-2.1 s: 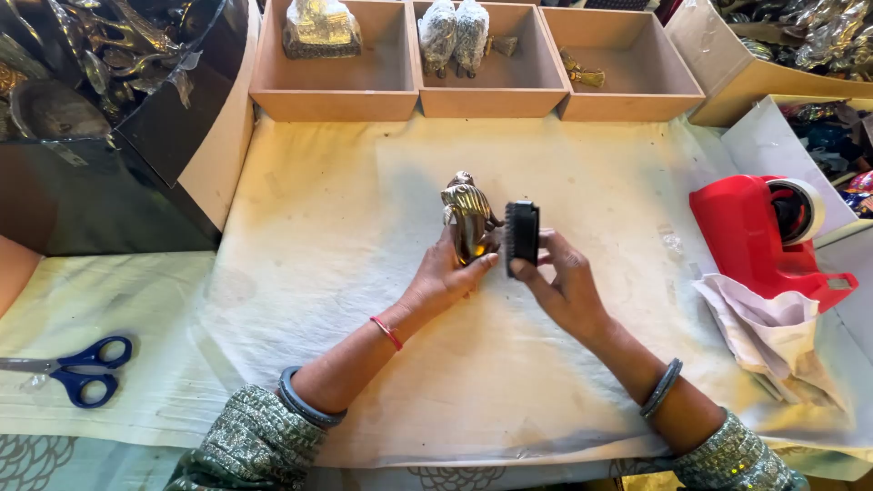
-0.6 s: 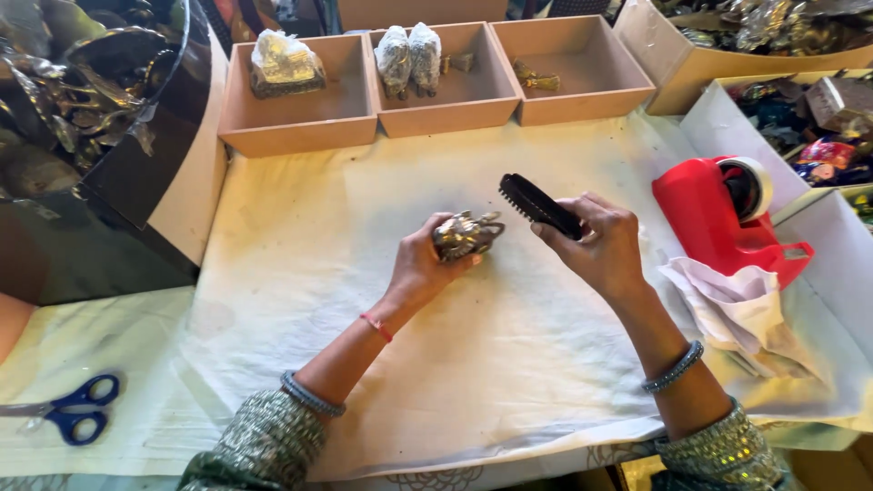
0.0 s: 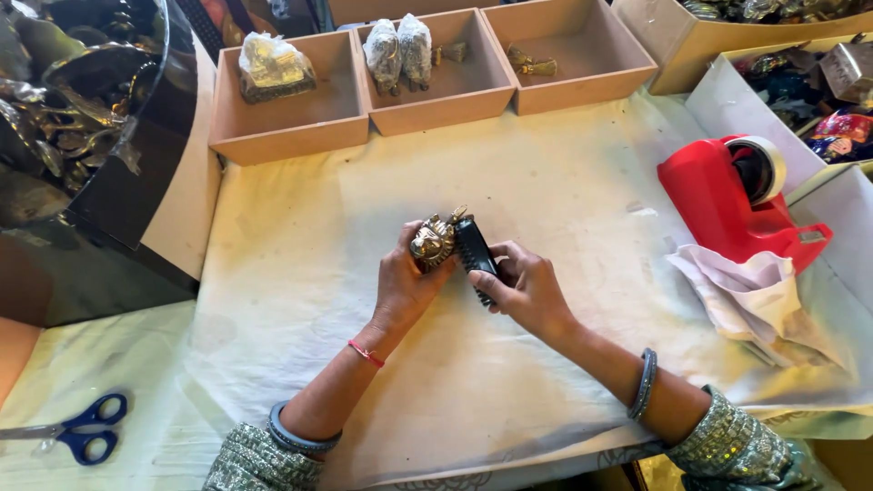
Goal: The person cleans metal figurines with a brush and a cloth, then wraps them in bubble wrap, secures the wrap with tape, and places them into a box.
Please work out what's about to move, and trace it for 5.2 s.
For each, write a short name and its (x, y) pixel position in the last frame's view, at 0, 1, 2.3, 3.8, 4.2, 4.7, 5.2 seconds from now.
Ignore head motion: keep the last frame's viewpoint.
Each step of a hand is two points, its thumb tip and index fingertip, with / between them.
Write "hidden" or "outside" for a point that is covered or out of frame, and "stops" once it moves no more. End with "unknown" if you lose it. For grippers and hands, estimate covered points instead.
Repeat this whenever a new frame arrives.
brass lion figurine: (435, 240) (432, 255) (434, 258) (426, 248) (439, 253) (440, 255) (446, 253)
left hand: (459, 257)/(432, 224) (394, 219)/(434, 245) (400, 221)/(443, 239) (397, 237)/(430, 217) (413, 253)/(439, 214) (421, 252)/(445, 215) (431, 247)/(453, 221)
right hand: (473, 273)/(483, 257) (493, 264)/(478, 239) (473, 271)/(467, 238) (486, 270)/(502, 250) (482, 262)/(497, 226) (483, 267)/(494, 213) (483, 266)/(497, 215)

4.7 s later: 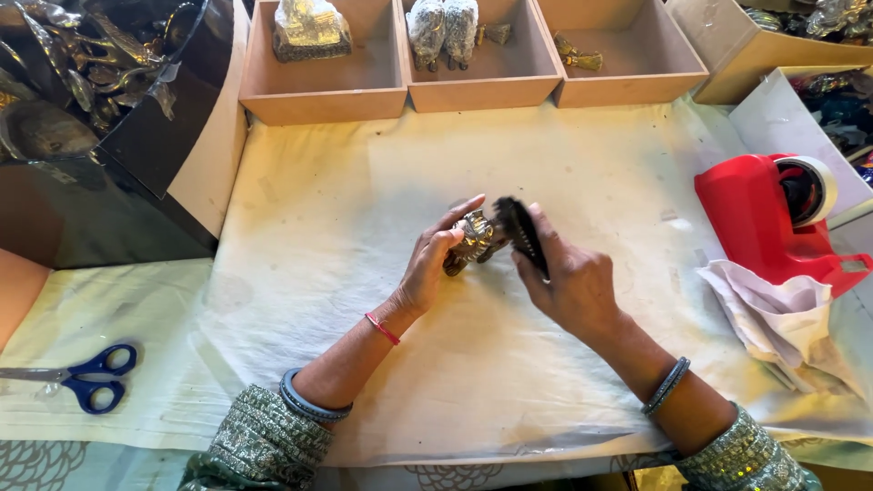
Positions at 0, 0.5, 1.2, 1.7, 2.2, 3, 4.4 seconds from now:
brass lion figurine: (475, 239) (480, 237) (478, 226) (465, 226) (481, 231) (448, 225) (435, 240)
black cleaning brush: (522, 237) (526, 234) (544, 218) (529, 217) (553, 208) (506, 255) (482, 273)
left hand: (456, 233)/(483, 198) (466, 229)/(490, 204) (498, 240)/(474, 205) (467, 219)/(469, 202) (491, 243)/(479, 209) (444, 201)/(425, 165) (416, 195)/(457, 190)
right hand: (518, 255)/(538, 201) (518, 255)/(540, 203) (539, 233)/(552, 196) (536, 231)/(547, 201) (549, 220)/(558, 192) (506, 272)/(507, 243) (482, 293)/(490, 258)

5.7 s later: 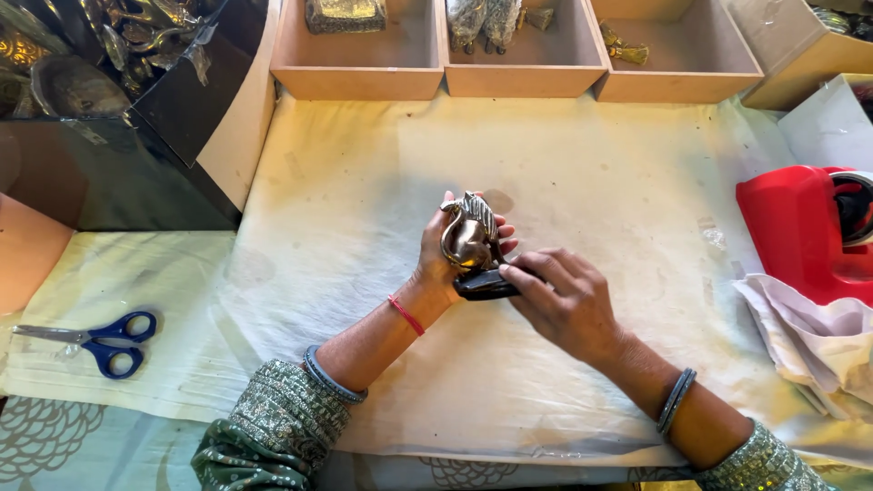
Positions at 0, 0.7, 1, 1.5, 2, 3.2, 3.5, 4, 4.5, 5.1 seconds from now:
brass lion figurine: (469, 233) (479, 222) (483, 219) (485, 218) (487, 215) (495, 226) (492, 229) (484, 225) (492, 234) (491, 195)
black cleaning brush: (491, 282) (510, 268) (519, 260) (513, 264) (520, 256) (531, 243) (529, 243) (536, 244) (534, 255) (571, 178)
left hand: (444, 193)/(482, 198) (449, 193)/(482, 200) (458, 193)/(478, 194) (460, 185)/(491, 200) (477, 195)/(482, 186) (495, 214)/(480, 181) (479, 195)/(496, 203) (456, 187)/(491, 187) (470, 201)/(502, 197) (455, 157)/(490, 171)
right hand: (507, 292)/(506, 268) (529, 277)/(514, 260) (532, 274)/(526, 251) (527, 277)/(518, 254) (529, 271)/(528, 241) (524, 262)/(532, 238) (526, 261)/(541, 233) (542, 256)/(546, 230) (525, 267)/(542, 238) (564, 189)/(578, 170)

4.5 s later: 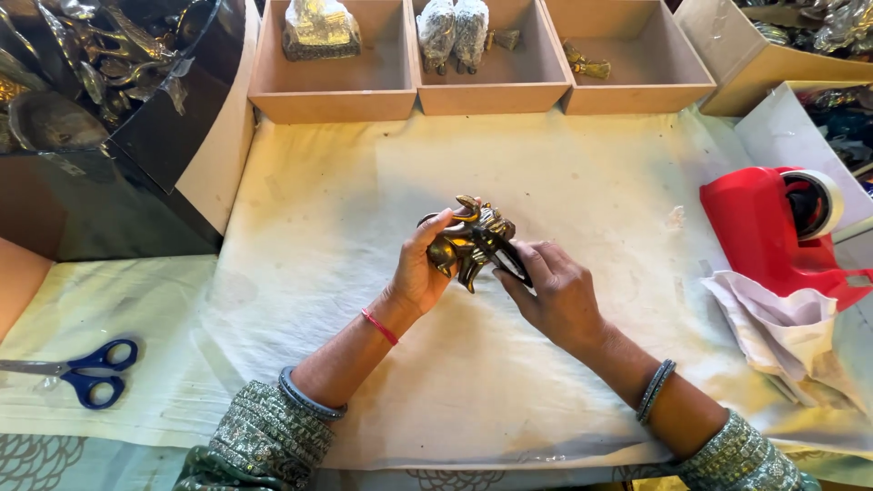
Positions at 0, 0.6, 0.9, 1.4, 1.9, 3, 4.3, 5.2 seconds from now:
brass lion figurine: (468, 241) (464, 204) (453, 194) (448, 195) (457, 194) (467, 187) (466, 228) (456, 234)
black cleaning brush: (507, 259) (541, 183) (504, 186) (494, 187) (492, 208) (559, 157) (504, 255) (484, 231)
left hand: (444, 210)/(475, 205) (428, 170)/(462, 181) (413, 172)/(446, 175) (405, 173)/(437, 176) (419, 177)/(431, 191) (434, 168)/(437, 161) (447, 191)/(456, 192) (457, 189)/(465, 187)
right hand: (500, 271)/(514, 242) (532, 195)/(545, 177) (492, 199)/(509, 167) (490, 199)/(503, 162) (488, 207)/(490, 202) (550, 159)/(555, 149) (503, 258)/(505, 229) (481, 243)/(476, 210)

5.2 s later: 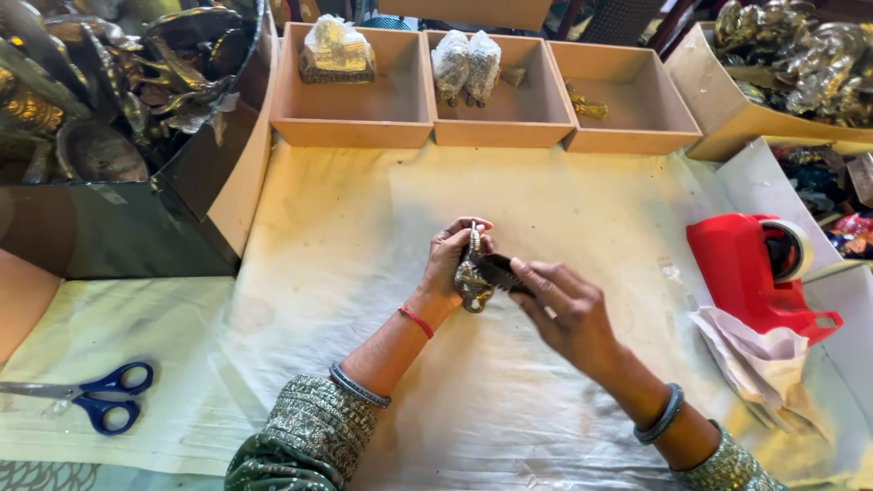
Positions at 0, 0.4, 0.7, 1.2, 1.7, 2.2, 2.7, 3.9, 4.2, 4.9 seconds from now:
brass lion figurine: (472, 273) (459, 266) (479, 256) (482, 252) (495, 252) (492, 251) (483, 253) (492, 256) (488, 233) (509, 256)
black cleaning brush: (507, 276) (613, 256) (677, 290) stops
white wiping cloth: (753, 355) (753, 355) (753, 355) (755, 345) (637, 274) (529, 258) (503, 257) (513, 241) (509, 295) (556, 243)
left hand: (474, 227)/(483, 225) (447, 225)/(460, 221) (448, 229)/(456, 228) (449, 231)/(458, 227) (463, 216)/(465, 227) (458, 213)/(462, 227) (459, 212)/(462, 227) (463, 218)/(473, 223) (438, 215)/(457, 218) (467, 210)/(477, 224)
right hand: (514, 294)/(514, 262) (613, 268)/(628, 239) (731, 319)/(765, 295) (726, 363)/(779, 338) (659, 310)/(653, 267) (555, 282)/(548, 264) (526, 285)/(491, 259) (542, 260)/(517, 234) (530, 283)/(512, 279) (525, 267)/(533, 231)

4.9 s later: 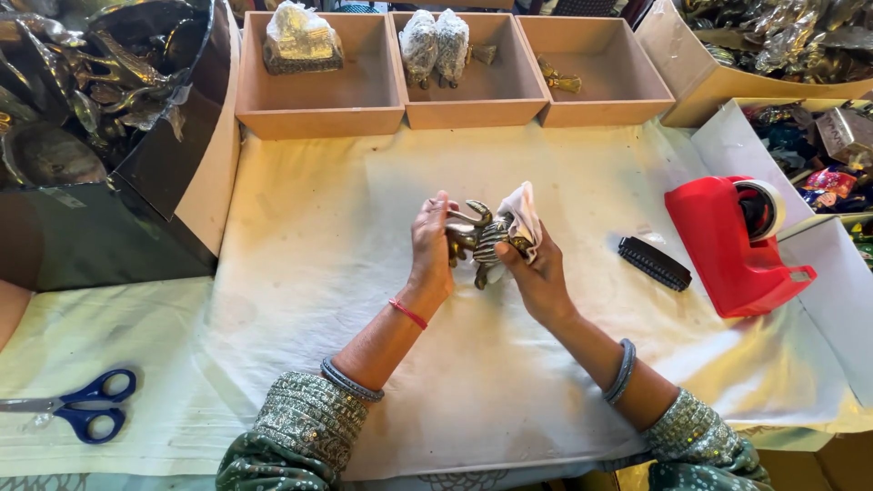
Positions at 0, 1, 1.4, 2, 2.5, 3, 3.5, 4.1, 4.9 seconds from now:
brass lion figurine: (486, 237) (484, 225) (481, 217) (486, 217) (494, 236) (500, 237) (487, 232) (495, 238) (505, 257)
white wiping cloth: (521, 218) (501, 215) (483, 250) (506, 240) (514, 230) (532, 219) (503, 226) (522, 208) (528, 233)
left hand: (441, 193)/(452, 207) (469, 209)/(483, 201) (452, 200)/(485, 202) (457, 205)/(485, 206) (509, 259)/(501, 208) (512, 267)/(507, 209) (491, 257)/(486, 207) (504, 262)/(497, 208) (527, 278)/(519, 231)
right hand: (499, 246)/(506, 210) (513, 228)/(506, 206) (504, 258)/(486, 240) (497, 267)/(479, 258) (531, 240)/(513, 217) (540, 229)/(522, 209) (524, 252)/(505, 223) (535, 251)/(523, 210) (529, 252)/(530, 234)

